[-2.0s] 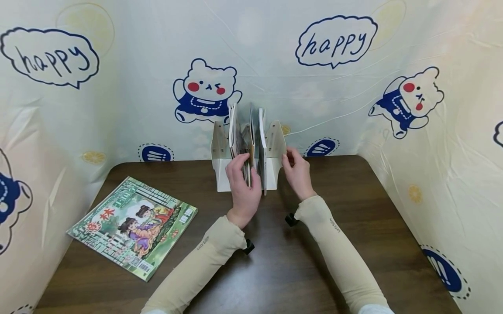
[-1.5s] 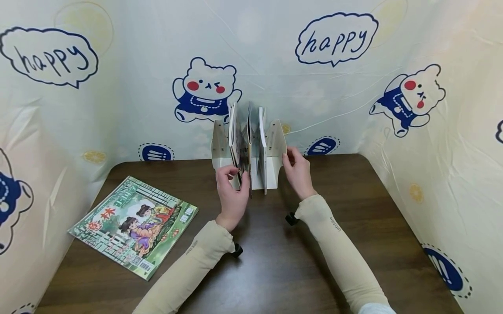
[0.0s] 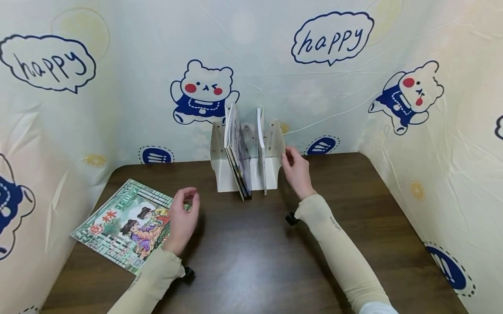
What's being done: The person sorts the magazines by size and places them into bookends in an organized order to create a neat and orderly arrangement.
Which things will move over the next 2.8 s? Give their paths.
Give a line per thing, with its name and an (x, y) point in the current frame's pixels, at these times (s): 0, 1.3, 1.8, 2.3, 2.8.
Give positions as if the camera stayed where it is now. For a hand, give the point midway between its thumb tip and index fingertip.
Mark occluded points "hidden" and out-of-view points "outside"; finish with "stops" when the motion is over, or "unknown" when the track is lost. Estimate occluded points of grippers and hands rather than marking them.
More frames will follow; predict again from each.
left hand: (189, 193) (136, 202) (117, 211) (95, 231) (95, 241)

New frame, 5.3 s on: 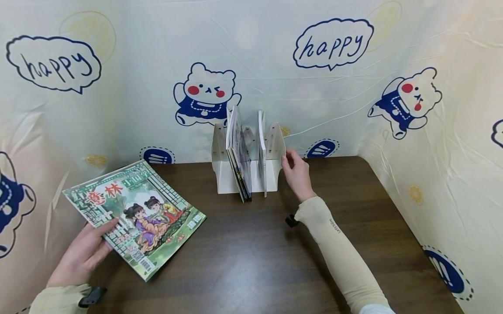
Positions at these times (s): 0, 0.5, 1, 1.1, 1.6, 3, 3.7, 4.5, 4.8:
green illustrated magazine: hidden hidden (137, 195) (140, 194) (153, 193) (201, 175) (211, 163) (218, 146) (218, 145)

